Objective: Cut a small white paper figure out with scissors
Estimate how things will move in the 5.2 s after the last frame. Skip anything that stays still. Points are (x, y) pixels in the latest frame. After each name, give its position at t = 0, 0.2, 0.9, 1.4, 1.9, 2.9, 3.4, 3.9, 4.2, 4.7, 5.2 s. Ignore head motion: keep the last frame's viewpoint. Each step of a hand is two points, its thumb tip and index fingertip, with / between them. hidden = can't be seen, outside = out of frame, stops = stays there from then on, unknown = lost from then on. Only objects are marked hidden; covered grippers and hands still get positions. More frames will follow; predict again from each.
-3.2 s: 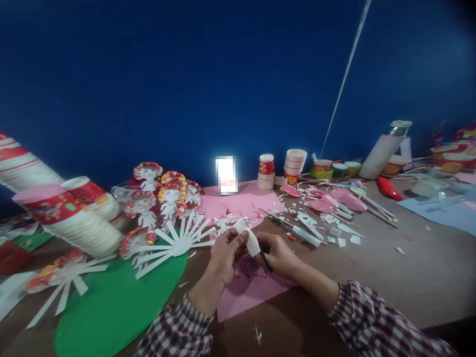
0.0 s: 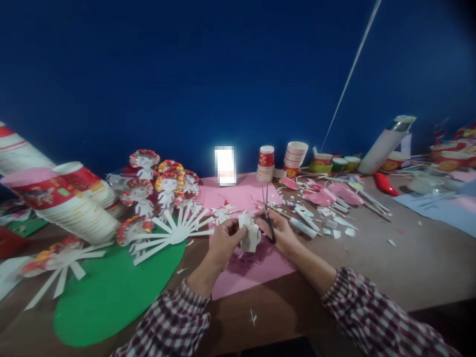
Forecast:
small white paper figure: (249, 233) (252, 235) (251, 237) (239, 228) (232, 224) (237, 225) (231, 223) (232, 224) (232, 225) (232, 225) (237, 228)
black-handled scissors: (268, 217) (267, 217) (267, 219) (262, 223) (249, 239) (252, 232) stops
left hand: (250, 228)/(248, 223) (252, 229)/(249, 224) (252, 228)/(250, 224) (240, 219)/(238, 220) (230, 215)/(228, 219) (237, 218)/(235, 223) (228, 216)/(227, 219) (230, 216)/(227, 223) (231, 216)/(228, 221) (231, 216)/(228, 224) (235, 219)/(234, 223)
right hand: (255, 222)/(257, 218) (255, 223)/(258, 218) (256, 224)/(255, 218) (252, 230)/(255, 221) (242, 251)/(251, 256) (251, 231)/(243, 243) (250, 238)/(247, 251) (248, 240)/(248, 252) (248, 240)/(248, 251) (248, 240)/(250, 251) (245, 244)/(251, 248)

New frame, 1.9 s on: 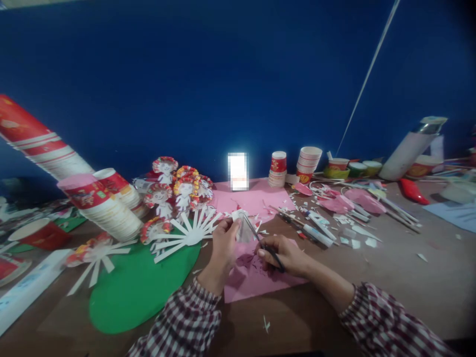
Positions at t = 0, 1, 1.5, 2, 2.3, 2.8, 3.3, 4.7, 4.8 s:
small white paper figure: (245, 228) (250, 229) (244, 228) (245, 228) (245, 229) (245, 229) (249, 232) (257, 243) (258, 245)
black-handled scissors: (262, 244) (265, 237) (263, 241) (263, 242) (263, 242) (263, 241) (265, 239) (277, 226) (277, 228)
left hand: (243, 219)/(241, 223) (250, 222)/(247, 227) (241, 220)/(239, 223) (243, 220)/(240, 227) (243, 221)/(241, 225) (244, 221)/(241, 228) (248, 224)/(246, 227) (262, 233)/(257, 235) (263, 235)/(259, 236)
right hand: (256, 255)/(264, 261) (264, 236)/(256, 247) (264, 243)/(260, 255) (261, 245)/(261, 256) (261, 245)/(261, 256) (261, 244)/(263, 256) (258, 248)/(263, 253) (265, 233)/(267, 220) (265, 234)/(266, 221)

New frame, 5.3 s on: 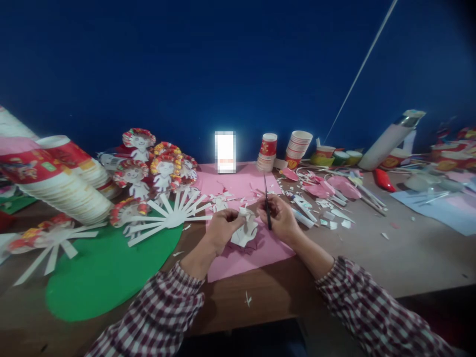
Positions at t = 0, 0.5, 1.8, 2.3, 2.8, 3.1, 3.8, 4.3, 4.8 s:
small white paper figure: (245, 228) (244, 227) (236, 216) (232, 212) stops
black-handled scissors: (267, 205) (265, 209) (262, 210) (263, 212) (254, 227) (256, 225) (254, 226) (254, 221) (249, 226)
left hand: (250, 218)/(246, 219) (250, 217)/(246, 218) (237, 206)/(235, 209) (233, 203)/(232, 206) (229, 201)/(227, 205) stops
right hand: (254, 213)/(259, 202) (253, 217)/(254, 207) (257, 214)/(255, 205) (251, 218)/(252, 209) (243, 234)/(243, 228) (246, 230)/(245, 226) (243, 236)/(242, 229) (246, 229)/(244, 226) (242, 237)/(244, 239)

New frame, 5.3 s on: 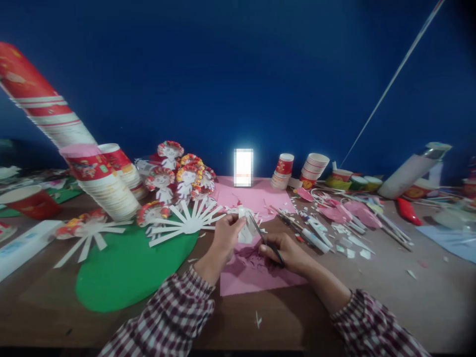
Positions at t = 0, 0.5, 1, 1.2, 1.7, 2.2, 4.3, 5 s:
left hand: (248, 218)/(245, 222) (252, 220)/(249, 225) (255, 222)/(250, 226) (255, 222)/(251, 226) (255, 222)/(251, 227) (256, 223)/(252, 227) (254, 221)/(251, 225) (250, 220)/(248, 216)

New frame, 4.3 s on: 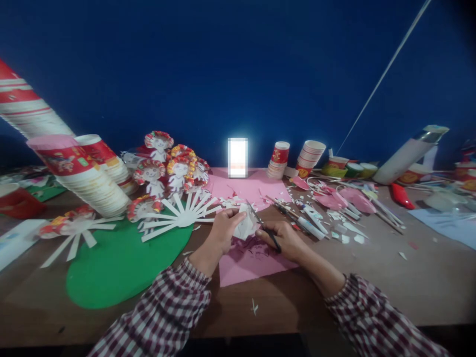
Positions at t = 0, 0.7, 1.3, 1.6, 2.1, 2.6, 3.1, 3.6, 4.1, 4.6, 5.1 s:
small white paper figure: (245, 222) (241, 215) (240, 212) (239, 212) (243, 216) (245, 216) stops
left hand: (249, 212)/(247, 216) (245, 210)/(243, 207) (241, 207)/(238, 205) (240, 206)/(236, 203) (245, 210)/(243, 209) (245, 208)/(242, 207) (249, 211)/(246, 212) stops
right hand: (255, 235)/(260, 240) (254, 235)/(257, 237) (254, 236)/(257, 240) (251, 239)/(257, 246) (250, 238)/(257, 242) (251, 238)/(253, 228) (250, 237)/(260, 244) stops

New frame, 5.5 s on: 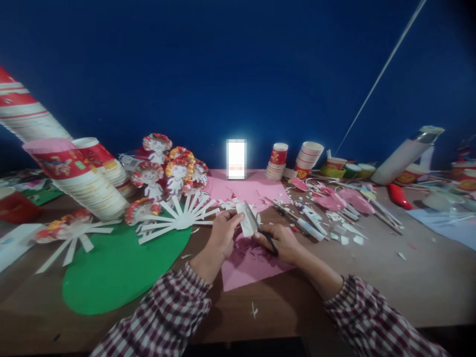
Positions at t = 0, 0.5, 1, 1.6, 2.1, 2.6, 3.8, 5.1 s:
small white paper figure: (246, 220) (239, 217) (238, 214) (221, 236) (221, 253) (222, 250) (218, 256) (221, 256)
black-handled scissors: (260, 232) (262, 226) (264, 223) (282, 212) (284, 213) (284, 214) (293, 222) (283, 226)
left hand: (249, 213)/(245, 214) (243, 210)/(240, 208) (241, 211)/(237, 205) (222, 233)/(217, 223) (220, 253)/(217, 242) (222, 251)/(217, 239) (222, 252)/(218, 240) (223, 255)/(220, 241)
right hand: (250, 239)/(262, 245) (255, 230)/(254, 236) (257, 227)/(255, 225) (274, 214)/(276, 216) (279, 214)/(282, 213) (279, 216)/(284, 216) (289, 219)/(287, 223) (275, 232)/(279, 232)

